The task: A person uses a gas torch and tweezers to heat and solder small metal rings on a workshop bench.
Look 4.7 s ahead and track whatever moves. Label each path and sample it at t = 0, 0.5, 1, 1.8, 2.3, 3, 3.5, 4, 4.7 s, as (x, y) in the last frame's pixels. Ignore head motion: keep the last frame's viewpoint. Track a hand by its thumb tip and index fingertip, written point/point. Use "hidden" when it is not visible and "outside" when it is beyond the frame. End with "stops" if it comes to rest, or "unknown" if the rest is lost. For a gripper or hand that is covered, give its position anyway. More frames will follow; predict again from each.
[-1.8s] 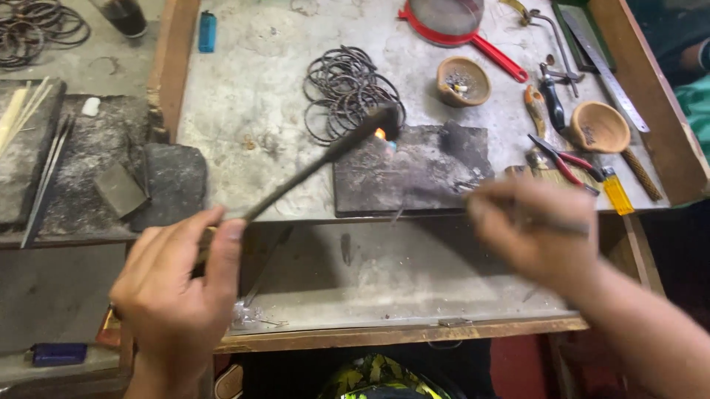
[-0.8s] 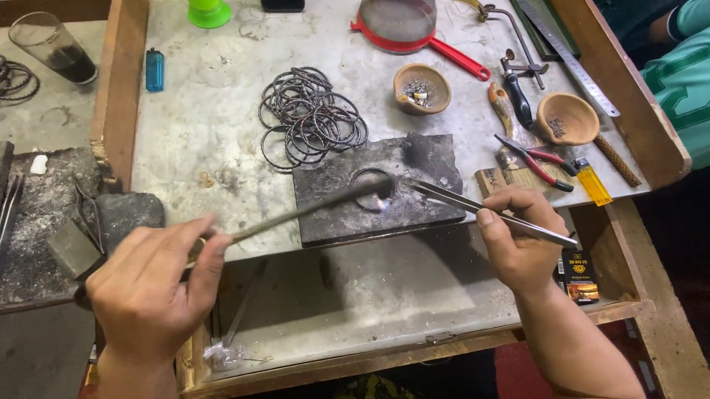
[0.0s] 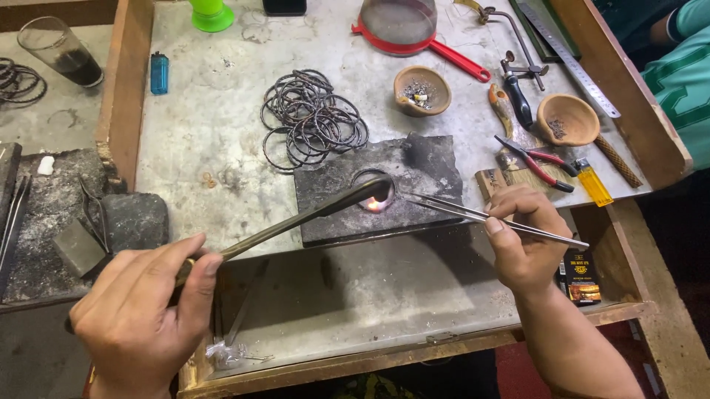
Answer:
gas torch with long bent neck: (250, 242) (262, 246) (240, 250) (288, 214) (280, 227) (268, 203) (250, 211) (236, 220) (223, 241)
long steel tweezers: (494, 221) (482, 226) (474, 229) (481, 229) (482, 236) (483, 243) (484, 242) stops
left hand: (214, 252)/(199, 240) (230, 258)/(214, 245) (211, 255)/(196, 248) (267, 219)/(252, 212) (254, 231)/(242, 224) (243, 207)/(231, 205) (225, 217)/(212, 211) (208, 225)/(197, 222) (197, 245)/(183, 243)
right hand: (493, 217)/(495, 216) (474, 222)/(477, 223) (463, 226)/(468, 227) (469, 225)/(474, 225) (473, 232)/(478, 232) (475, 239)/(477, 238) (476, 239)/(478, 238) (479, 239)/(481, 238) (480, 236)/(484, 235)

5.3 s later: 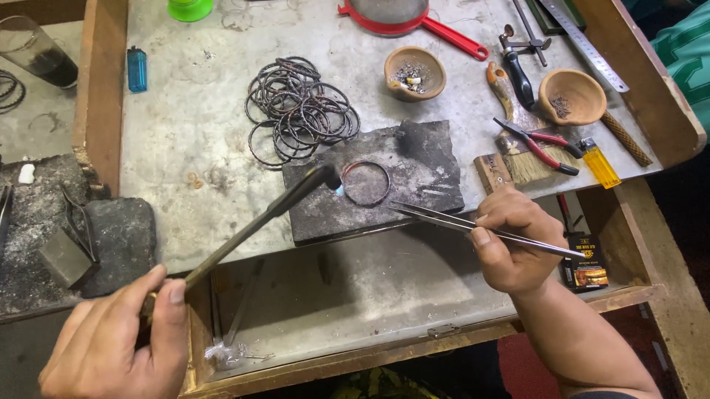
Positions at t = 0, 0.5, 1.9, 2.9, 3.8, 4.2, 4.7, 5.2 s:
gas torch with long bent neck: (205, 266) (203, 264) (202, 265) (209, 272) (265, 262) (236, 274) (264, 252) (252, 261)
long steel tweezers: (488, 231) (488, 230) (489, 228) (486, 216) (492, 207) (500, 205) (507, 205) (487, 189)
left hand: (173, 274)/(160, 270) (174, 272)/(161, 271) (170, 276)/(158, 273) (184, 282)/(172, 277) (242, 275)/(227, 263) (209, 284)/(197, 276) (239, 260)/(225, 252) (228, 271)/(212, 265)
right hand: (479, 228)/(483, 226) (480, 226)/(485, 225) (484, 227)/(487, 223) (479, 212)/(477, 209) (490, 207)/(492, 199) (501, 206)/(505, 199) (508, 204)/(511, 198) (480, 192)/(485, 181)

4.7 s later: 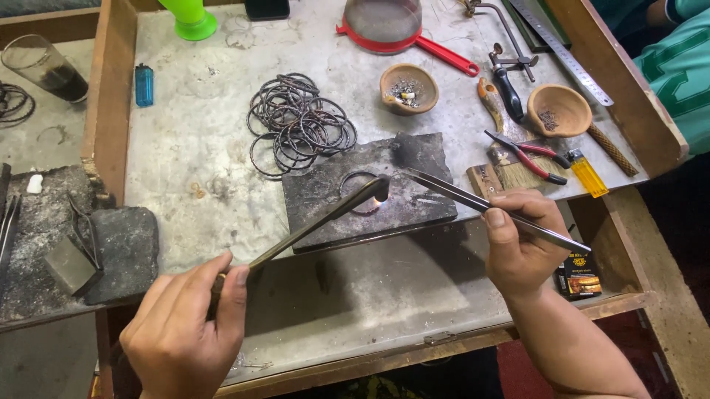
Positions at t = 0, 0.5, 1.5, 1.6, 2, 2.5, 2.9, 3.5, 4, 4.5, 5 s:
gas torch with long bent neck: (264, 257) (252, 266) (252, 226) (246, 226) (214, 253) (257, 221) (202, 254) (93, 304) (221, 287) (232, 292) (276, 250)
long steel tweezers: (497, 212) (476, 196) (478, 182) (479, 183) (474, 186) (486, 182) (483, 187) (425, 205) (487, 189) (488, 210) (495, 211)
dark metal ring: (362, 193) (362, 193) (362, 193) (362, 193) (362, 193) (362, 193) (362, 193) (346, 195) (368, 190) stops
left hand: (241, 265)/(227, 257) (230, 275)/(215, 269) (232, 232)/(219, 228) (224, 233)/(212, 230) (186, 259)/(179, 257) (235, 230)/(221, 227) (170, 270)/(158, 266) (53, 343)/(57, 330) (197, 309)/(181, 288) (210, 307)/(198, 292) (254, 263)/(237, 256)
right hand: (497, 210)/(500, 205) (470, 199)/(475, 188) (480, 180)/(485, 175) (478, 181)/(483, 177) (470, 182)/(471, 177) (487, 177)/(492, 173) (472, 182)/(474, 178) (419, 205)/(417, 198) (481, 182)/(478, 182) (482, 207)/(482, 201) (492, 208)/(492, 204)

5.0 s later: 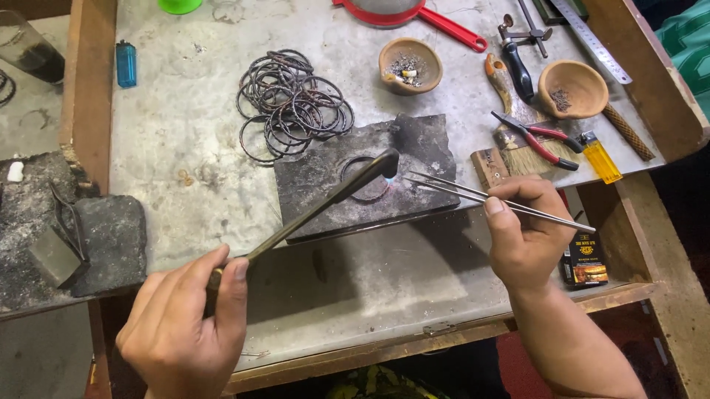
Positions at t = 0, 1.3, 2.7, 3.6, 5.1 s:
gas torch with long bent neck: (264, 246) (269, 230) (208, 272) (202, 271) (226, 231)
left hand: (240, 260)/(223, 252) (248, 243)/(231, 236) (180, 287)/(167, 281) (175, 290)/(164, 281) (200, 242)/(192, 238)

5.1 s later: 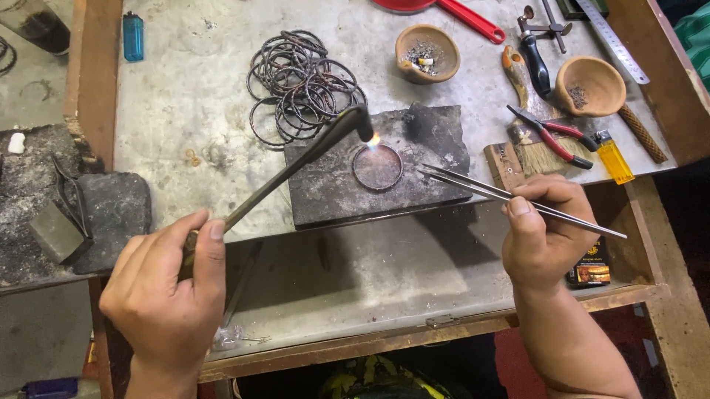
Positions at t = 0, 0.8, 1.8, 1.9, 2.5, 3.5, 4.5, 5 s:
gas torch with long bent neck: (240, 212) (214, 242) (265, 227) (258, 236) (251, 249) (273, 241) (244, 207) (228, 235)
left hand: (213, 222)/(204, 217) (185, 253)/(178, 247) (239, 239)/(227, 231) (230, 248)/(219, 240) (223, 260)/(210, 251) (248, 250)/(234, 241) (220, 214)/(207, 212) (201, 245)/(189, 239)

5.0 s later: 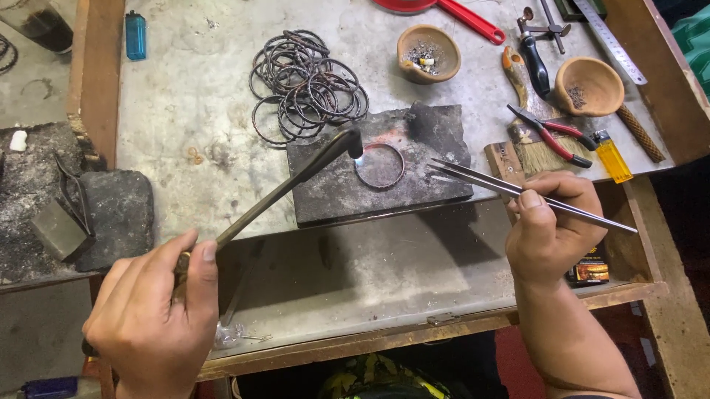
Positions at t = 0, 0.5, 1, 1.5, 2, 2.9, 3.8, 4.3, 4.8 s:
gas torch with long bent neck: (233, 231) (243, 252) (227, 231) (243, 207) (277, 216) (123, 261) (78, 169) (175, 114) (153, 139)
long steel tweezers: (532, 197) (534, 198) (535, 198) (533, 196) (537, 195) (477, 177) (536, 232) (475, 297) (560, 245)
left hand: (206, 240)/(194, 235) (215, 259)/(203, 255) (197, 241)/(188, 238) (220, 212)/(209, 210) (255, 224)/(242, 219) (97, 295)/(75, 279) (84, 226)/(63, 188) (163, 143)/(160, 120) (153, 220)/(111, 188)
right hand: (531, 194)/(534, 192) (533, 193)/(535, 191) (533, 194)/(535, 192) (533, 193)/(534, 190) (537, 194)/(540, 190) (470, 177)/(473, 168) (530, 221)/(530, 221) (487, 302)/(482, 292) (583, 260)/(575, 246)

